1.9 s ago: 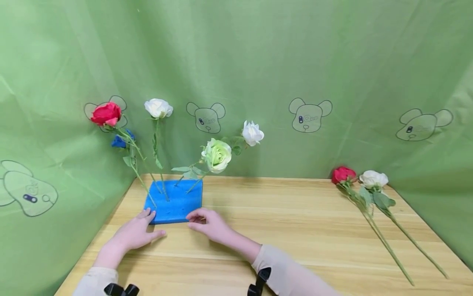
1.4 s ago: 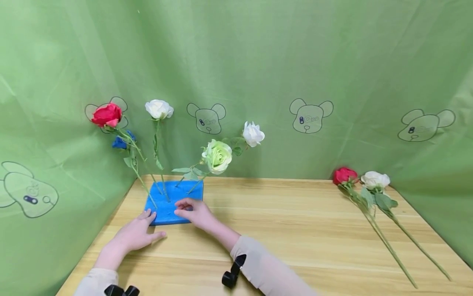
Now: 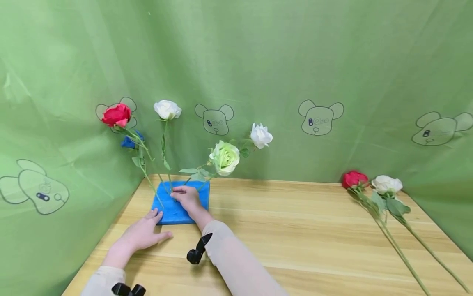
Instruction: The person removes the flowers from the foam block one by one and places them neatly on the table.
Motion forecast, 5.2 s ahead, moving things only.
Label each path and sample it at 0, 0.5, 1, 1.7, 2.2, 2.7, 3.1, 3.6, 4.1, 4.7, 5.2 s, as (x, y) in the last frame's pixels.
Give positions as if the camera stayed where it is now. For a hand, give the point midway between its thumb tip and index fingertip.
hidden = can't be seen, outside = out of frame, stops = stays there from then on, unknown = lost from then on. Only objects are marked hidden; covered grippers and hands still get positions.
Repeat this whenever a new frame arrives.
white rose with leafy stem: (163, 146) (165, 146) (166, 147) (172, 146) (178, 146) (212, 156) (243, 166) (284, 168) (310, 175) (323, 182) (334, 187)
right hand: (184, 191) (185, 191) (184, 192) (183, 193) (179, 200) (188, 212) (213, 225) (250, 234) (281, 239) (311, 245) (335, 248)

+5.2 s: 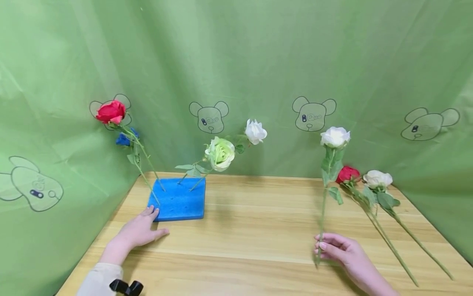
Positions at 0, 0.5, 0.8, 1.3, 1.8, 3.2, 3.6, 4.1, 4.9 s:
white rose with leafy stem: (327, 182) (330, 189) (333, 199) (335, 207) (342, 207) (331, 209) stops
right hand: (328, 240) (347, 247) (357, 253) (365, 255) (373, 249) (373, 247) (370, 237) (350, 224) (300, 226)

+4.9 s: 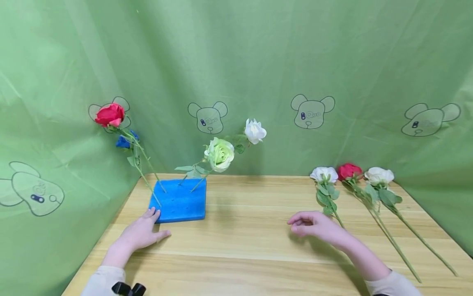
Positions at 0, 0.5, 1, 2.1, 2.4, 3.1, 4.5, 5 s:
pale green rose: (204, 161) (204, 161) (204, 161) (204, 161) (204, 161) (204, 161) (206, 161) (214, 160)
right hand: (301, 225) (273, 228) (243, 230) (200, 205) (196, 197) (195, 183) (196, 176) (195, 177)

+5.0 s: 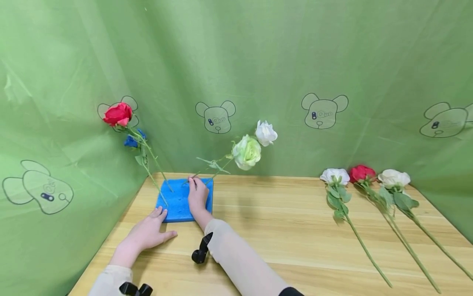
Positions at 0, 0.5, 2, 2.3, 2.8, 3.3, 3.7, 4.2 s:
pale green rose: (221, 160) (224, 158) (261, 160) (277, 163) (305, 169) (321, 178) (322, 191) (323, 203)
right hand: (202, 177) (200, 184) (243, 207) (261, 211) (290, 218) (315, 229) (324, 240) (331, 245)

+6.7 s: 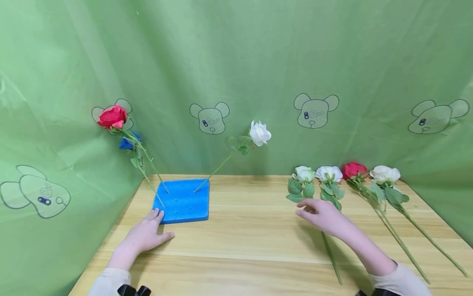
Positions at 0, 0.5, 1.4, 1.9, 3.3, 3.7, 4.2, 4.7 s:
white rose with few leaves: (231, 155) (231, 155) (231, 155) (231, 155) (229, 156) (228, 157) (237, 161) (238, 164)
right hand: (305, 207) (278, 197) (237, 182) (222, 182) (213, 179) (212, 179) (213, 182) (216, 188)

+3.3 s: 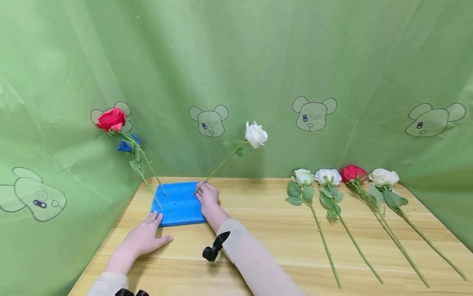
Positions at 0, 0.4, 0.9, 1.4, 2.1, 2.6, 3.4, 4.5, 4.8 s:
white rose with few leaves: (228, 159) (227, 159) (236, 163) (237, 166) (240, 176) (243, 187) (261, 206) (282, 211) (282, 212)
right hand: (212, 182) (211, 181) (212, 184) (215, 190) (221, 205) (228, 218) (256, 233) (299, 236) (304, 235)

